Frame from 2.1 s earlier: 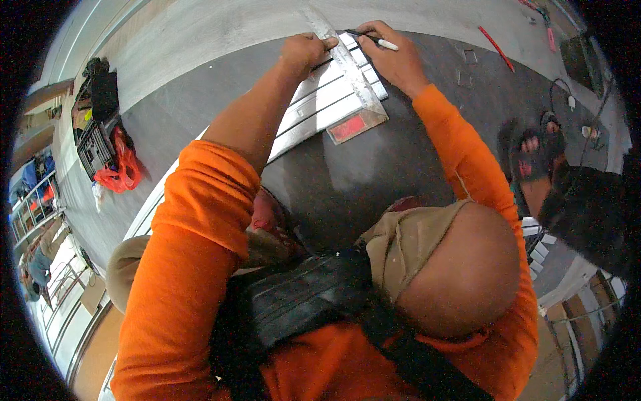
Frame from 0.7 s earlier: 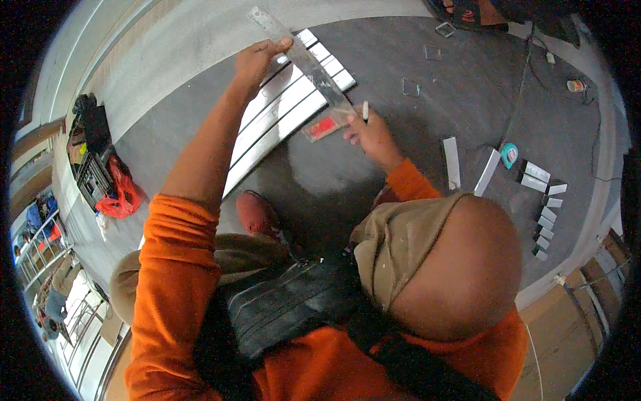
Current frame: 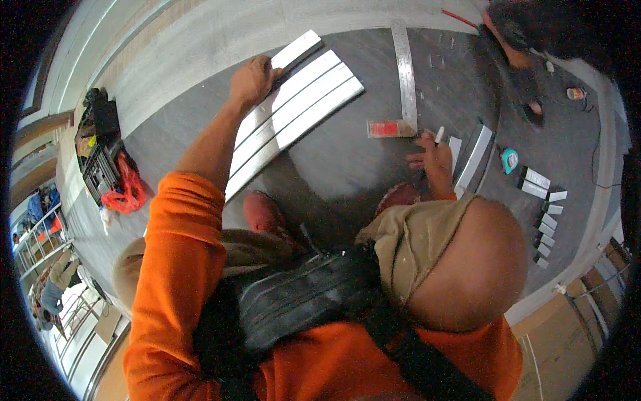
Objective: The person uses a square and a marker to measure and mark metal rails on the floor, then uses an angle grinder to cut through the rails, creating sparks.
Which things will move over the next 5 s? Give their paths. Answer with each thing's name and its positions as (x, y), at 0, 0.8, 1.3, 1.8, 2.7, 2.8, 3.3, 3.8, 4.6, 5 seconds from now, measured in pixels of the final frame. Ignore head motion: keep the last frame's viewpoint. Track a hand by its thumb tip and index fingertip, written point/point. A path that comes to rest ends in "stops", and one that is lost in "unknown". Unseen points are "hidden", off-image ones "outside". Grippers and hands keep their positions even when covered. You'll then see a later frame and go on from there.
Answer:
metal try square with red label: (407, 92) (404, 93) (342, 90) (308, 81) (308, 68) (314, 68) stops
black marker with white cap: (439, 137) (415, 114) (372, 98) (342, 93) (345, 80) (383, 71) (360, 67) (363, 101) (344, 120) (347, 122)
long silver metal rail: (273, 66) (291, 84) (276, 99) (260, 113) (259, 116) (263, 118) (268, 117) (265, 120) stops
left hand: (282, 68)/(267, 64) (306, 97)/(291, 78) (313, 75)/(317, 76) (317, 70)/(311, 85) (321, 69)/(309, 88) (328, 72)/(310, 90) (329, 74)/(311, 88) (325, 77)/(312, 81) (327, 79)/(315, 88) (327, 77)/(316, 86)
right hand: (426, 133)/(421, 136) (403, 123)/(420, 122) (352, 109)/(355, 103) (320, 100)/(321, 102) (330, 81)/(328, 92) (367, 66)/(357, 79) (346, 65)/(346, 58) (353, 92)/(349, 99) (333, 100)/(326, 104) (339, 100)/(329, 104)

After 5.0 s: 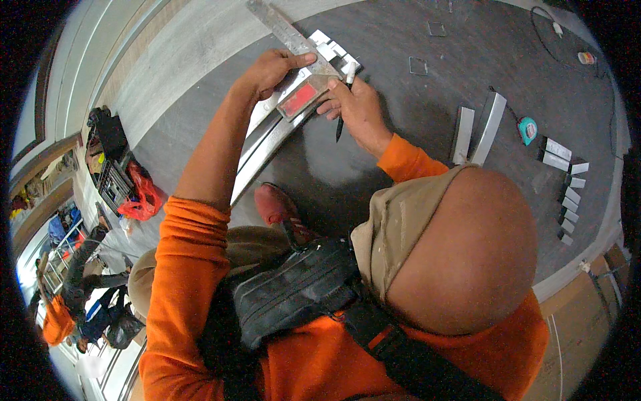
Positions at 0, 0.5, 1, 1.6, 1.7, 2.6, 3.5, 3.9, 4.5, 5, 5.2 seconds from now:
black marker with white cap: (345, 100) (368, 68) (348, 46) (348, 101) (352, 101) (348, 104) (341, 97) (343, 97) (352, 89) (340, 41) (360, 46)
long silver metal rail: (259, 112) (259, 112) (254, 112) (257, 113) (259, 111) (260, 114) (247, 119) (245, 121) stops
right hand: (332, 79)/(324, 84) (358, 62)/(355, 71) (335, 47)/(335, 43) (336, 85)/(328, 90) (339, 87)/(330, 90) (335, 91)/(328, 97) (327, 79)/(317, 84) (329, 80)/(319, 84) (341, 73)/(334, 81) (327, 42)/(330, 41) (344, 42)/(350, 47)

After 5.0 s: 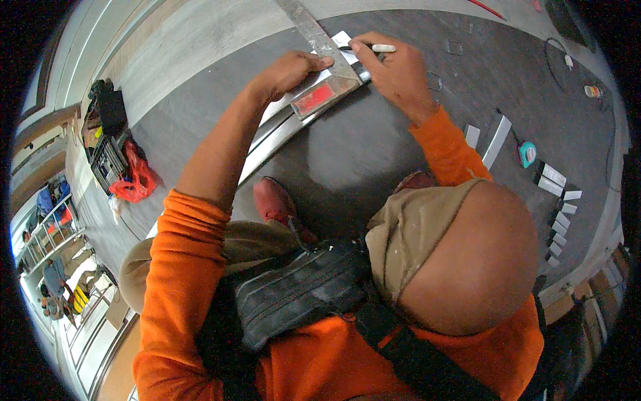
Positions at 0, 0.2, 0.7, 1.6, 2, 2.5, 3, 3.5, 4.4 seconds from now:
metal try square with red label: (327, 54) (326, 54) (357, 53) (353, 64) (331, 67) (329, 52) (325, 46) stops
black marker with white cap: (368, 47) (387, 56) (384, 81) (386, 106) (370, 105) (357, 87) (355, 82) (366, 77) (392, 62)
long silver metal rail: (275, 108) (274, 108) (239, 82) stops
long silver metal rail: (272, 125) (272, 125) (272, 125) (286, 94) (285, 103) (286, 106) (282, 108) (278, 104) (277, 101)
left hand: (333, 62)/(331, 70) (331, 62)/(328, 71) (315, 67)/(314, 48) (326, 61)/(309, 45) (329, 73)/(331, 61) (331, 54)/(325, 64) (331, 49)/(320, 64) (334, 49)/(321, 64) (332, 50)/(317, 58)
right hand: (356, 45)/(357, 45) (373, 49)/(376, 54) (376, 69)/(367, 78) (378, 96)/(371, 99) (359, 97)/(350, 102) (348, 77)/(345, 87) (346, 68)/(342, 79) (357, 65)/(349, 75) (380, 63)/(380, 72)

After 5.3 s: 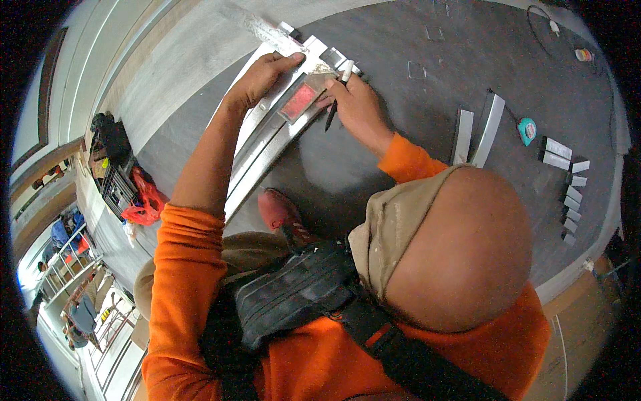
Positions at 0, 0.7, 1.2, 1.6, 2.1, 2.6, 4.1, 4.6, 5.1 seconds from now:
metal try square with red label: (302, 56) (301, 54) (303, 51) (302, 52) (306, 57) (310, 63) (298, 55) (303, 53) (389, 37)
black marker with white cap: (339, 95) (338, 92) (346, 27) (351, 50) (345, 96) (350, 101) (336, 43) (355, 65) (411, 63)
long silver metal rail: (254, 121) (254, 122) (257, 117) (257, 118) (256, 119) (255, 119) (252, 121) (257, 116) (261, 108)
left hand: (300, 56)/(295, 70) (302, 55)/(296, 69) (309, 55)/(295, 72) (309, 56)/(294, 73) (310, 65)/(301, 66) (304, 78)/(297, 58) (309, 60)/(295, 71) (312, 61)/(296, 71) (298, 72)/(285, 49)
right hand: (330, 83)/(324, 81) (328, 76)/(323, 82) (333, 25)/(332, 26) (339, 46)/(340, 42) (336, 82)/(330, 89) (343, 84)/(332, 93) (321, 46)/(320, 43) (342, 68)/(350, 78) (406, 46)/(396, 48)

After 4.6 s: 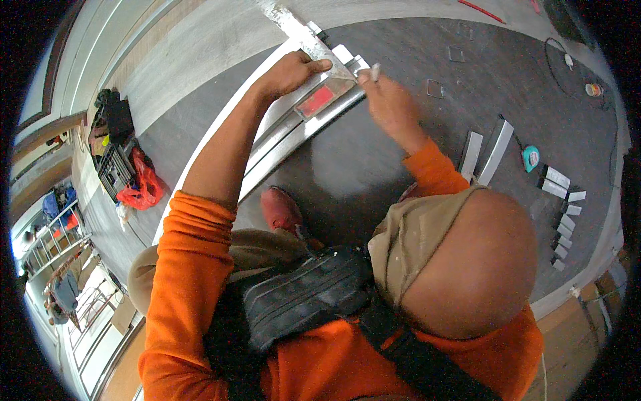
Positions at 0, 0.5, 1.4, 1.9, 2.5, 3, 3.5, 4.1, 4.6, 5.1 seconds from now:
metal try square with red label: (324, 57) (410, 52) (405, 67) (337, 66) (333, 63) (334, 59) (333, 58) (339, 61) (339, 69) (337, 74)
black marker with white cap: (375, 75) (428, 80) (423, 100) (371, 101) (368, 96) (423, 66) (377, 59) (386, 96) (383, 107) (373, 111)
long silver metal rail: (275, 114) (279, 107) (329, 47) stops
long silver metal rail: (279, 136) (279, 136) (295, 125) (298, 126) (297, 125) (292, 123) (289, 123) (294, 121) (296, 129) (304, 132)
left hand: (333, 66)/(314, 74) (316, 75)/(306, 50) (347, 96)/(330, 75) (339, 72)/(333, 79) (338, 62)/(323, 81) (341, 61)/(322, 78) (340, 62)/(320, 80) (344, 67)/(328, 76) (343, 88)/(334, 62) (332, 85)/(330, 86)
right hand: (362, 77)/(368, 87) (426, 63)/(414, 64) (422, 85)/(409, 84) (364, 90)/(356, 95) (361, 83)/(354, 88) (423, 54)/(409, 56) (367, 57)/(364, 53) (376, 88)/(374, 95) (374, 93)/(365, 97) (365, 97)/(355, 102)

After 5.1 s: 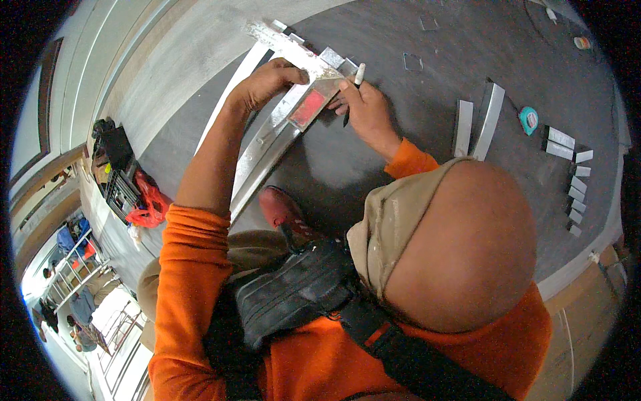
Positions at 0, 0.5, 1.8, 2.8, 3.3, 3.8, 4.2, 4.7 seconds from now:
black marker with white cap: (354, 94) (352, 92) (352, 49) (361, 96) (351, 94) (350, 95) (359, 85) (347, 48)
left hand: (307, 76)/(309, 77) (313, 69)/(304, 81) (322, 67)/(308, 78) (315, 82)/(309, 58) (313, 64)/(310, 74) (309, 58)/(306, 75) stops
right hand: (343, 82)/(335, 89) (341, 80)/(333, 87) (340, 48)/(339, 44) (349, 85)/(339, 88) (341, 79)/(331, 87) (338, 81)/(328, 86) (351, 74)/(345, 82) (333, 49)/(331, 45)

